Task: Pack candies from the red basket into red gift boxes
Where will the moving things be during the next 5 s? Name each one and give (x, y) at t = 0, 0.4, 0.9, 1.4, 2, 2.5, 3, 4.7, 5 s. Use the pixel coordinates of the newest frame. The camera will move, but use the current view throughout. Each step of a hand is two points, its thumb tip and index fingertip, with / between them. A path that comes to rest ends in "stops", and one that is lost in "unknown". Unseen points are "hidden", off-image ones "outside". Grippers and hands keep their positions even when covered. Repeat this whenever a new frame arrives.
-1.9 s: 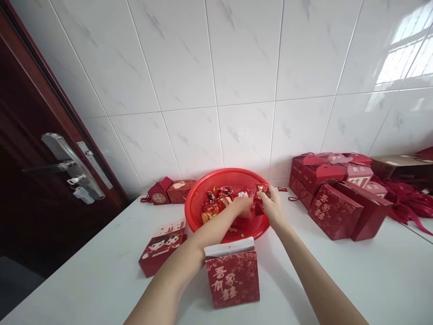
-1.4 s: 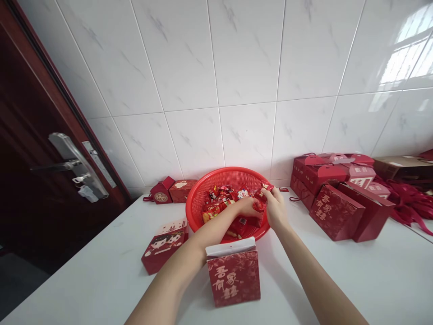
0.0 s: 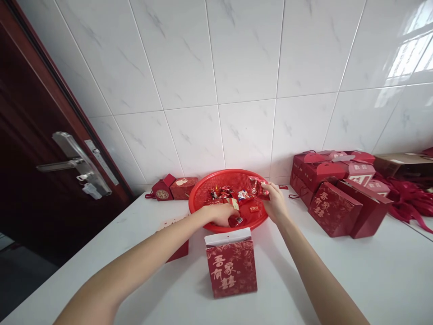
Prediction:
red floral gift box with gold characters: (231, 265) (231, 265) (231, 265) (231, 265) (231, 265) (231, 265) (231, 265) (243, 259) (243, 260)
bunch of red wrapped candies: (259, 189) (258, 188) (257, 187) (256, 189) (252, 190) (239, 196) (238, 202) (255, 218) (255, 218)
left hand: (226, 227)/(238, 218) (224, 213)/(235, 207) (219, 201)/(223, 204) (214, 221)/(218, 211) (209, 224)/(209, 217) (220, 191)/(222, 193) (214, 199)/(216, 187) (240, 249)/(244, 226) (239, 247)/(245, 226)
right hand: (260, 182)/(264, 188) (260, 183)/(265, 188) (260, 184)/(264, 188) (257, 184)/(260, 188) (255, 185)/(258, 188) (245, 187)/(241, 184) (243, 199)/(247, 192) (252, 225)/(254, 216) (253, 213)/(243, 204)

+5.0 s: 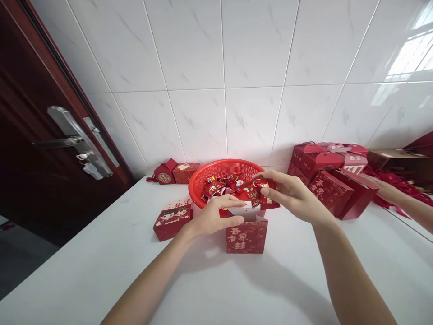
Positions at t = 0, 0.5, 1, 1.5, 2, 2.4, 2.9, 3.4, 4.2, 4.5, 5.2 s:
red floral gift box with gold characters: (246, 233) (246, 235) (246, 236) (246, 235) (246, 236) (246, 235) (248, 243) (248, 241) (244, 224) (245, 224) (246, 229)
bunch of red wrapped candies: (262, 194) (247, 209) (253, 204) (253, 203) (252, 208) (252, 205) (252, 220) hidden hidden hidden hidden
left hand: (245, 220)/(249, 204) (245, 222)/(243, 216) (245, 223)/(250, 206) (245, 220)/(249, 205) (247, 218)/(250, 211) (245, 221)/(248, 207) (245, 248)/(251, 223) (244, 232)/(250, 209) (232, 200)/(230, 180) (231, 199)/(228, 179) (231, 203)/(234, 196)
right hand: (261, 189)/(251, 182) (253, 206)/(241, 208) (254, 203)/(249, 200) (254, 200)/(250, 199) (250, 209)/(244, 211) (250, 205)/(248, 206) (251, 222)/(250, 225) (253, 214)/(258, 222) (251, 203)/(253, 197) (252, 194)/(258, 197) (252, 190)/(255, 197)

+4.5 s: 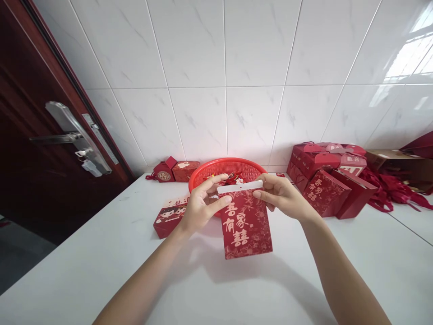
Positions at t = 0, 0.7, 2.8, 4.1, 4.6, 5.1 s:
red floral gift box with gold characters: (246, 221) (247, 226) (375, 201) stops
gift box with cartoon couple: (170, 218) (170, 218) (170, 218) (151, 229) (186, 235) (213, 245)
left hand: (232, 197)/(229, 177) (232, 200)/(234, 194) (232, 201)/(235, 202) (166, 213)/(180, 187) unknown
right hand: (253, 192)/(258, 195) (253, 188)/(255, 195) (391, 181)/(398, 183) (262, 230)/(261, 235) (235, 207)/(232, 201) (239, 202)/(243, 216)

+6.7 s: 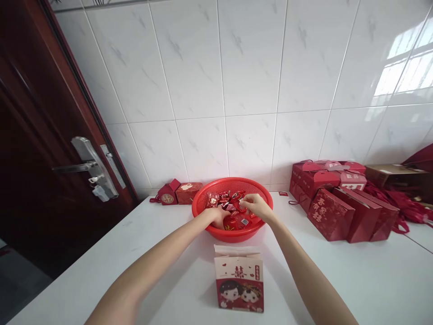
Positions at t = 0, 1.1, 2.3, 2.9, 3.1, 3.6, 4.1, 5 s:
white snack packet with green edge: hidden (238, 204) (245, 199) (250, 194) (251, 193) stops
left hand: (224, 234)/(231, 219) (231, 201)/(236, 189) (240, 218)/(242, 212) (240, 231)/(237, 231) (234, 233)/(236, 229) (237, 235)/(248, 221) (247, 219)/(248, 216) (230, 234)/(235, 234)
right hand: (240, 204)/(243, 208) (238, 205)/(240, 198) (241, 201)/(245, 191) (247, 191)/(248, 191) (248, 190)/(249, 190) (249, 189)/(251, 191) (252, 188)/(253, 188) (253, 189)/(254, 188)

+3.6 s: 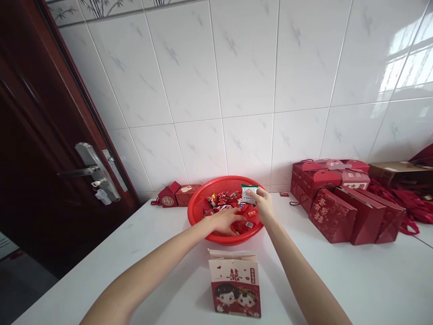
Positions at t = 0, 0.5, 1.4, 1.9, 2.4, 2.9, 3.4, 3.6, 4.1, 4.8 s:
red and white candy packet: hidden hidden hidden hidden hidden (226, 203) (229, 197) (228, 194) (238, 201) (242, 198)
left hand: (236, 236)/(247, 222) (246, 220)/(247, 216) (229, 235)/(233, 235) (225, 198)/(226, 197) (227, 207)/(225, 203) (231, 199)/(229, 199) (232, 189)/(230, 193) (233, 185)/(230, 192) (237, 194)/(245, 194) (242, 193)/(244, 192)
right hand: (246, 189)/(248, 191) (249, 189)/(251, 188) (250, 189)/(251, 189) (249, 189)/(251, 187) (249, 189)/(251, 188) (248, 190)/(250, 188) (247, 191)/(248, 191) (246, 192)/(247, 193) (243, 196)/(247, 199) (237, 198)/(244, 194)

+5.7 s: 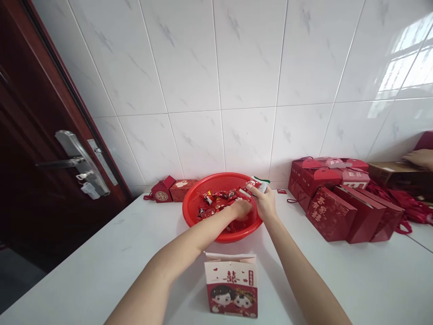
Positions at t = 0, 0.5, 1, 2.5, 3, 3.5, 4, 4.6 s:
gift box with cartoon couple: (231, 285) (231, 285) (231, 285) (235, 264) (240, 261) (239, 267) stops
white snack packet with green edge: (262, 184) (271, 178) (258, 191) (271, 194) (255, 203) (250, 214) (246, 216) (232, 233)
red and white candy packet: (250, 189) (257, 180) (243, 204) (259, 211) (249, 221) (237, 223) hidden hidden
small red-orange candy packet: hidden (237, 182) (226, 202) (239, 219) (234, 227) hidden hidden hidden
left hand: (257, 213)/(253, 214) (241, 188)/(241, 180) (224, 209)/(222, 196) (226, 236)/(233, 241) (230, 244)/(237, 233) (226, 248)/(242, 237) (226, 258)/(238, 228) (228, 259)/(236, 232)
right hand: (248, 184)/(253, 183) (256, 178)/(256, 174) (241, 211)/(234, 194) (259, 217)/(251, 208) (246, 231)/(243, 217) (241, 240)/(237, 224) (233, 229)/(236, 218) (228, 236)/(235, 233)

